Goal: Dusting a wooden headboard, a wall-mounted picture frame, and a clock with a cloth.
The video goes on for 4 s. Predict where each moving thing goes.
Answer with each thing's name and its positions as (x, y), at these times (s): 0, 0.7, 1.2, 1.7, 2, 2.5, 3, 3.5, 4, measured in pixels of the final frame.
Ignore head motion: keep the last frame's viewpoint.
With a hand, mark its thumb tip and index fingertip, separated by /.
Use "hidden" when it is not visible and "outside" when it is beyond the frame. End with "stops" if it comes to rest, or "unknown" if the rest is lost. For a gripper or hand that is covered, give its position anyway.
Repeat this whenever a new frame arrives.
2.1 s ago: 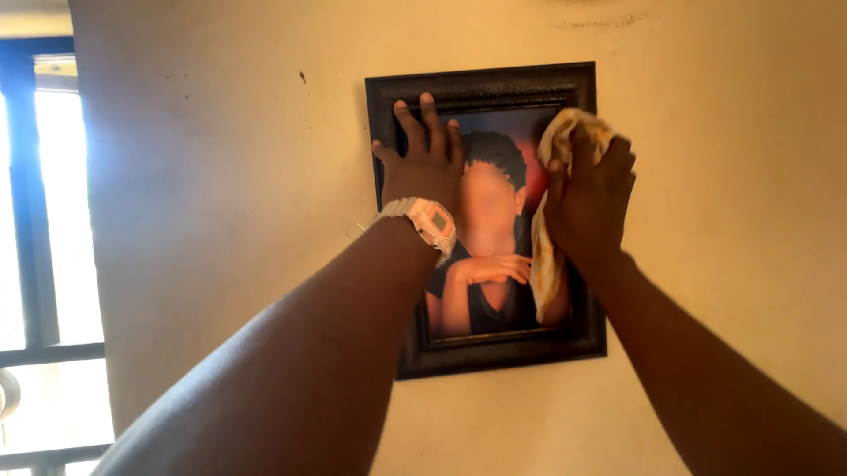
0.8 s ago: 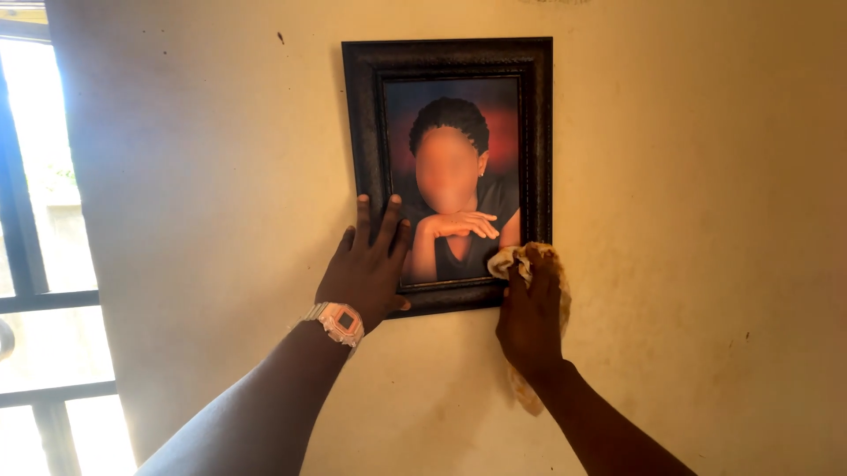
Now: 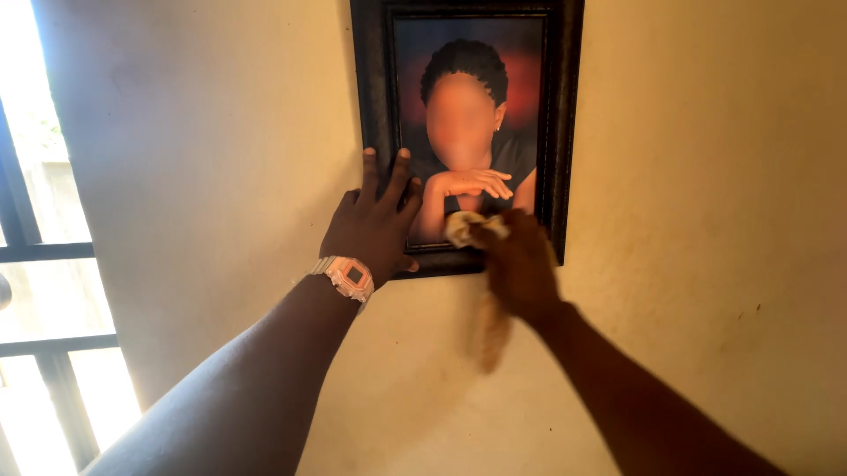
yellow and white patterned cloth: (484, 264) (449, 260) (461, 247) (497, 227) (444, 215) (509, 204) (435, 232) (415, 197) (410, 232)
left hand: (414, 270)/(413, 184) (414, 265)/(419, 182) (414, 266)/(421, 183) (417, 264)/(418, 181) (417, 260)/(418, 179) (416, 261)/(420, 176) (404, 246)/(410, 159) (393, 201)/(398, 154) (400, 235)/(398, 151)
right hand: (492, 252)/(473, 228) (447, 235)/(433, 213) (438, 234)/(433, 209) (501, 214)/(498, 177) (438, 238)/(427, 199) (505, 182)/(514, 147) (435, 243)/(433, 201) (422, 171)/(421, 130) (416, 225)/(411, 181)

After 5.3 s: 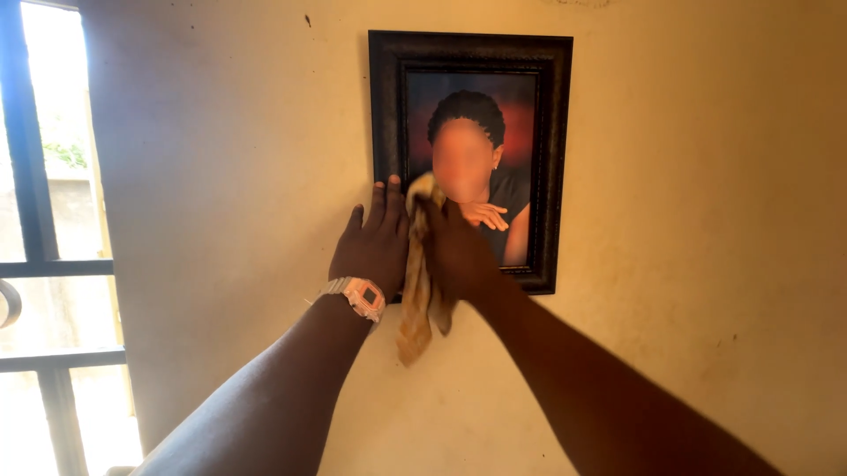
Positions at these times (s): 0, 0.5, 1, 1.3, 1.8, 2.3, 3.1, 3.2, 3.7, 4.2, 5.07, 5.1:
yellow and white patterned cloth: (420, 262) (422, 229) (486, 252) (473, 248) (451, 265) (429, 269) (423, 276) (410, 276) (329, 228) (324, 165) (338, 184) (338, 185)
left hand: (397, 240)/(399, 198) (399, 249)/(401, 202) (400, 288)/(398, 200) (401, 286)/(400, 198) (402, 279)/(399, 195) (399, 276)/(396, 199) (405, 272)/(393, 197) (404, 269)/(387, 192) (308, 194)/(298, 162) (320, 154)/(322, 129) (328, 142)/(323, 119) (328, 139)/(323, 116)
right hand: (423, 235)/(419, 197) (427, 203)/(436, 154) (494, 230)/(495, 188) (477, 216)/(488, 175) (461, 237)/(452, 201) (429, 246)/(422, 194) (421, 250)/(405, 209) (413, 247)/(400, 215) (378, 182)/(369, 143) (407, 208)/(394, 135) stops

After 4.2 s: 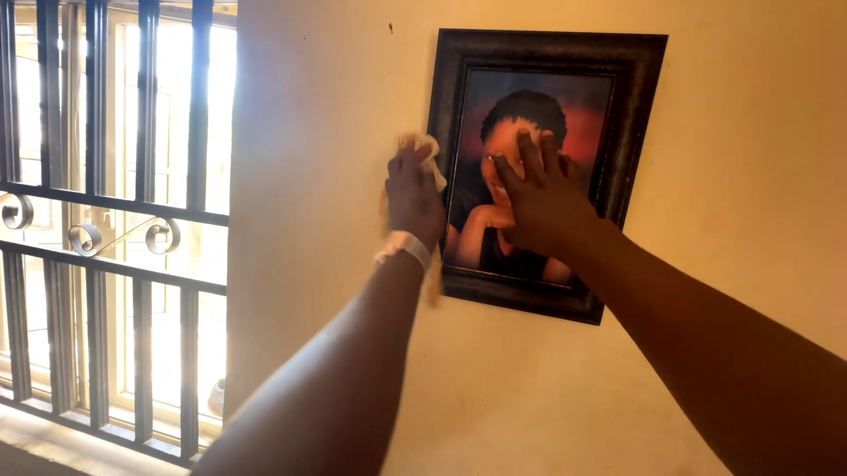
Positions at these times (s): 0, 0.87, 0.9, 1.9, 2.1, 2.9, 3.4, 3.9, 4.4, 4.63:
yellow and white patterned cloth: (426, 178) (435, 198) (435, 198) (426, 176) (429, 181) (430, 315) (466, 288) (486, 175) (599, 103) (627, 5)
left hand: (424, 168)/(429, 146) (432, 157)/(432, 136) (433, 155)/(431, 133) (431, 134)/(424, 106) (437, 153)/(434, 123) (421, 298)/(423, 256) (462, 219)/(468, 200) (492, 72)/(502, 65) (611, 91)/(567, 95) outside
right hand: (500, 230)/(497, 156) (500, 235)/(500, 153) (499, 234)/(501, 153) (496, 230)/(496, 151) (497, 229)/(497, 152) (511, 237)/(502, 152) (504, 234)/(500, 157) (528, 123)/(524, 119) outside outside

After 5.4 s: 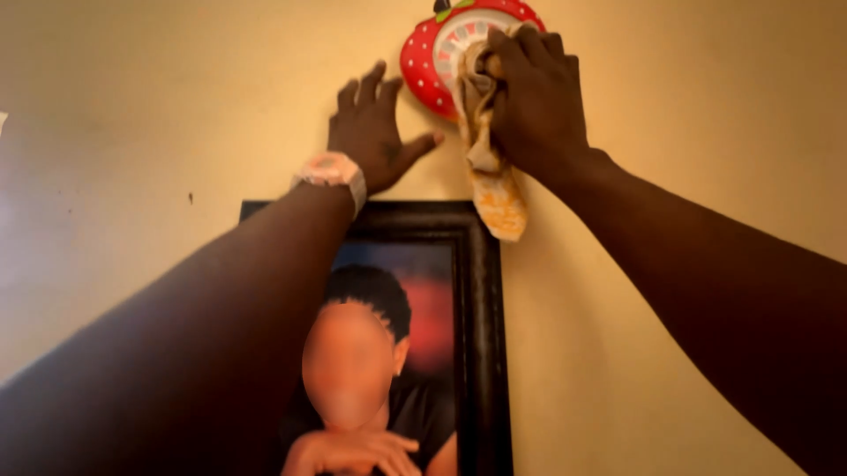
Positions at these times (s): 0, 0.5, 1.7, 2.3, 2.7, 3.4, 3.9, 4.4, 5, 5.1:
yellow and white patterned cloth: (484, 132) (471, 144) (474, 165) (478, 165) (476, 165) (496, 129) (471, 160) (474, 162) (479, 166) (487, 160)
left hand: (438, 141)/(397, 74) (463, 163)/(422, 83) (447, 156)/(448, 104) (455, 143)/(452, 97) (448, 142)/(447, 94) (466, 131)/(437, 75) (458, 134)/(448, 81) (467, 142)/(430, 67) (465, 141)/(424, 58) (472, 140)/(427, 55)
right hand: (502, 83)/(492, 36) (478, 98)/(470, 74) (485, 117)/(472, 84) (480, 112)/(476, 81) (480, 114)/(475, 84) (508, 83)/(512, 67) (474, 100)/(481, 76) (475, 121)/(466, 89) (484, 118)/(452, 93) (487, 109)/(473, 81)

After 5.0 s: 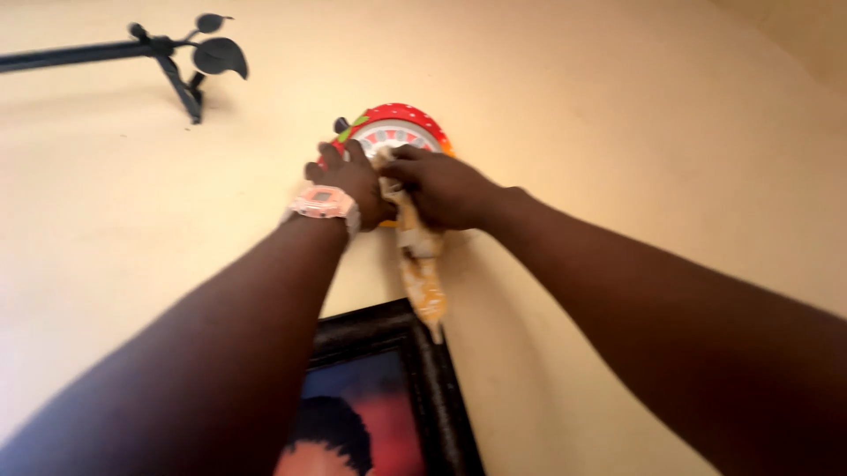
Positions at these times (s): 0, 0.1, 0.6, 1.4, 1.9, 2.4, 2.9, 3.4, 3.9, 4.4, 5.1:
yellow and white patterned cloth: (416, 238) (423, 230) (421, 241) (426, 217) (427, 243) (431, 244) (447, 242) (443, 234) (435, 235) (425, 218) (399, 217)
left hand: (397, 216)/(343, 143) (404, 214)/(346, 140) (400, 201)/(345, 132) (402, 200)/(339, 126) (384, 192)/(350, 135) (390, 207)/(354, 136) (364, 214)/(340, 134) (341, 227)/(330, 196) (339, 213)/(334, 189) (384, 216)/(356, 146) (380, 210)/(360, 152)
right hand: (412, 190)/(377, 170) (414, 181)/(396, 157) (409, 195)/(385, 172) (427, 167)/(401, 151) (393, 186)/(380, 176) (416, 196)/(399, 181) (437, 195)/(417, 180) (435, 186)/(417, 165) (428, 189)/(412, 168) (415, 164)/(408, 148) (383, 163)/(376, 137)

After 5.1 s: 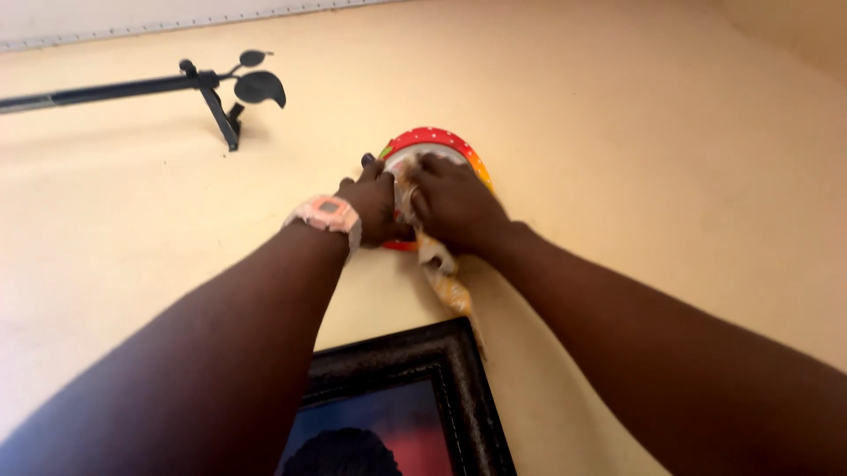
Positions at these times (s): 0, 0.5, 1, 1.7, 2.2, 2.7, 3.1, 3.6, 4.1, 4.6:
yellow and white patterned cloth: (431, 249) (429, 243) (433, 223) (441, 217) (440, 210) (433, 222) (438, 214) (445, 245) (439, 244) (465, 271)
left hand: (411, 241)/(391, 182) (443, 275)/(408, 213) (437, 317)/(387, 242) (432, 244)/(377, 188) (434, 239)/(374, 184) (427, 241)/(378, 184) (431, 241)/(376, 187) (430, 243)/(376, 187) (422, 238)/(398, 192) (426, 252)/(401, 199)
right hand: (416, 193)/(408, 167) (399, 182)/(399, 168) (421, 170)/(424, 140) (418, 172)/(413, 145) (417, 170)/(408, 145) (403, 180)/(392, 153) (425, 180)/(429, 159) (430, 199)/(426, 170) (414, 200)/(407, 183) (433, 214)/(420, 202)

